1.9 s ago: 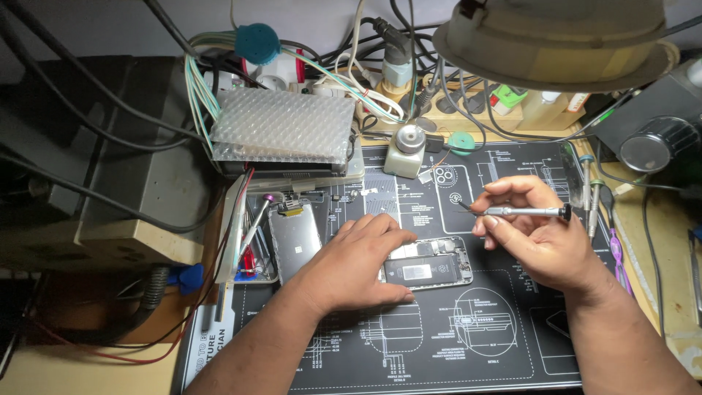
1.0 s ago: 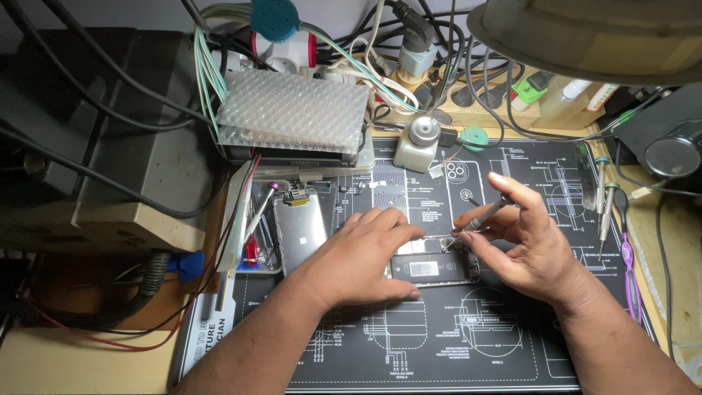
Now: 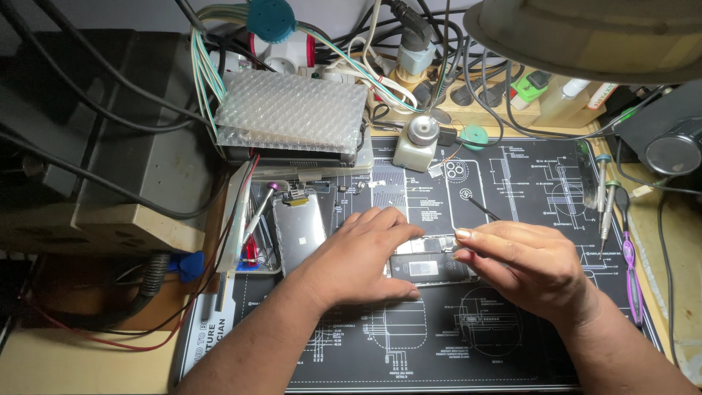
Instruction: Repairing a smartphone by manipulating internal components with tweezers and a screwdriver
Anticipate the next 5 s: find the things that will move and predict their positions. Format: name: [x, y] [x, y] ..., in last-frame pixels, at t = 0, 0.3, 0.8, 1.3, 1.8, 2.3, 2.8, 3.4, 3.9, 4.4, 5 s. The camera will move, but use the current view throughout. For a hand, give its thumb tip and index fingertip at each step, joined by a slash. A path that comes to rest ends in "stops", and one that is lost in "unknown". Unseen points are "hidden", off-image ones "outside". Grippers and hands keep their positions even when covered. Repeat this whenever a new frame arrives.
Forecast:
silver precision screwdriver with black cap: [472, 238] [474, 235] [476, 238] [472, 233] [473, 230] [499, 183] [462, 156] [469, 187] [469, 208] [467, 215] [469, 224]
right hand: [461, 259]/[464, 237] [473, 256]/[474, 206] [464, 258]/[474, 210] [472, 248]/[478, 207] [474, 253]/[476, 201] [477, 208]/[488, 180] [446, 190]/[444, 149] [458, 205]/[445, 177] [461, 232]/[473, 174] [454, 240]/[468, 185] [469, 233]/[456, 204]

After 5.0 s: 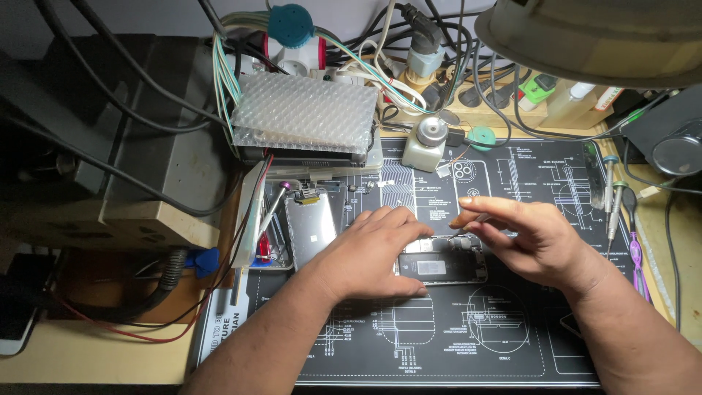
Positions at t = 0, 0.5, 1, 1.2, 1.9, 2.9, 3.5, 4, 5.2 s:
silver precision screwdriver with black cap: [478, 223] [476, 223] [476, 221] [476, 223] [505, 182] [466, 158] [472, 225] [467, 221] [474, 215]
right hand: [478, 232]/[465, 203] [481, 235]/[471, 191] [482, 230]/[471, 200] [469, 243]/[464, 206] [487, 203]/[485, 187] [452, 191]/[451, 148] [480, 229]/[444, 203] [473, 224]/[441, 198] [482, 221]/[451, 195]

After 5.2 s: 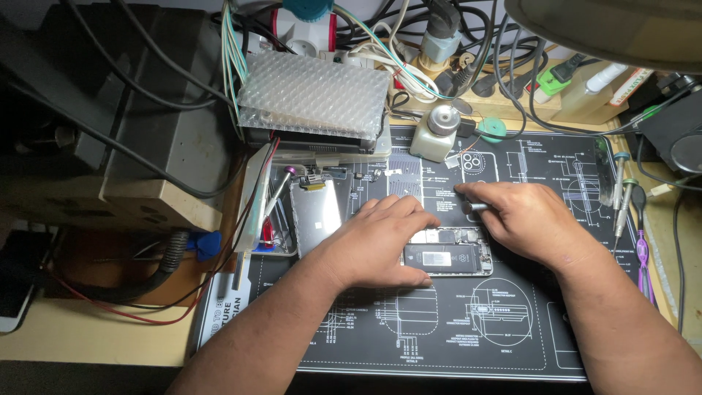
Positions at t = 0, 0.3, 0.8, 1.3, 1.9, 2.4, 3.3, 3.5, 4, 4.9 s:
silver precision screwdriver with black cap: [483, 207] [475, 209] [482, 199] [515, 183] [475, 210] [468, 219] [466, 216] [463, 218] [466, 213] [483, 149]
left hand: [427, 283]/[438, 226] [427, 283]/[438, 227] [427, 284]/[438, 226] [427, 283]/[438, 208] [428, 283]/[436, 226] [427, 283]/[435, 227] [427, 283]/[432, 224] [427, 283]/[433, 224] [429, 284]/[426, 228] [429, 284]/[431, 222]
right hand: [490, 214]/[459, 186] [485, 214]/[450, 185] [490, 208]/[466, 184] [504, 197]/[546, 136] [474, 221]/[481, 174] [471, 225]/[457, 197] [465, 222]/[458, 195] [459, 228]/[459, 192] [454, 233]/[463, 180] [463, 177]/[463, 138]

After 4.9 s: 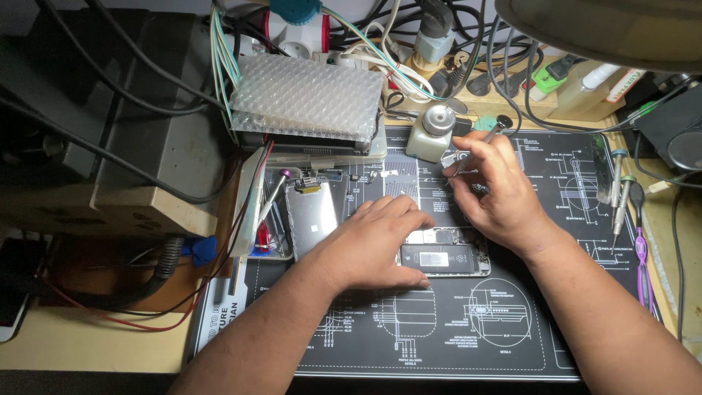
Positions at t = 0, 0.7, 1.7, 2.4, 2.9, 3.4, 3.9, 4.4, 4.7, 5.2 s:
silver precision screwdriver with black cap: [478, 148] [480, 147] [490, 202] [484, 217] [482, 218] [482, 213] [483, 215] [479, 222] stops
left hand: [426, 286]/[427, 223] [426, 286]/[426, 226] [417, 273]/[425, 220] stops
right hand: [458, 177]/[457, 138] [460, 178]/[463, 132] [487, 220]/[496, 169] [474, 235]/[483, 200] [481, 235]/[487, 197] [479, 232]/[487, 190] [473, 233]/[489, 193] [481, 234]/[474, 208] [480, 232]/[477, 208] [478, 237]/[475, 199]

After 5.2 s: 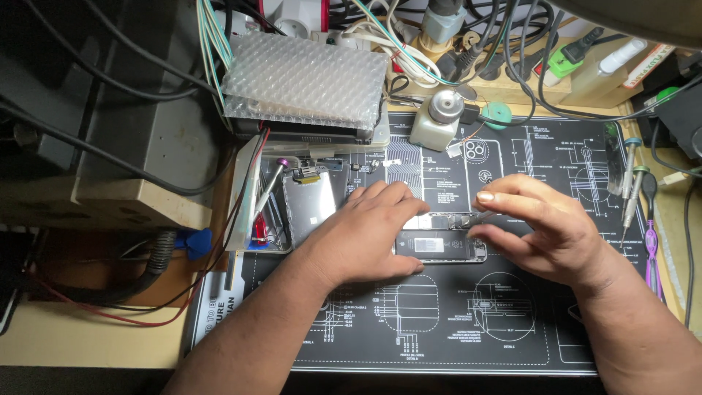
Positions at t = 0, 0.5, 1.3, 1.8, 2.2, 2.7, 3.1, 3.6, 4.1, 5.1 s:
silver precision screwdriver with black cap: [486, 214] [485, 208] [493, 131] [486, 132] [508, 163] [492, 187] [486, 199] stops
right hand: [485, 232]/[484, 193] [484, 233]/[491, 175] [472, 163]/[474, 126] [463, 168]/[467, 121] [493, 187]/[492, 158] [483, 208]/[508, 150] [470, 216]/[491, 174] [472, 213]/[501, 173] [466, 213]/[496, 181] [493, 213]/[486, 183]

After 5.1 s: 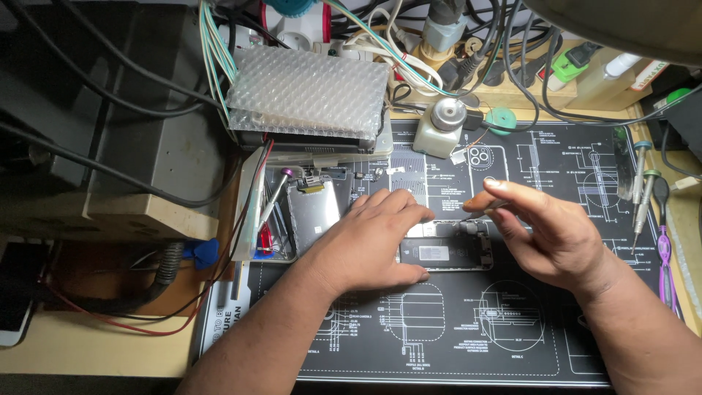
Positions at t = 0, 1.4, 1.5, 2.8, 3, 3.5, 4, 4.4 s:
silver precision screwdriver with black cap: [491, 206] [489, 202] [494, 200] [507, 189] [539, 156] [495, 142] [498, 140] [531, 155]
right hand: [496, 220]/[489, 191] [487, 225]/[503, 173] [491, 222]/[513, 171] [498, 211]/[535, 166] [505, 171]/[493, 165] [467, 175]/[465, 140] [476, 175]/[473, 132] [509, 168]/[499, 151]

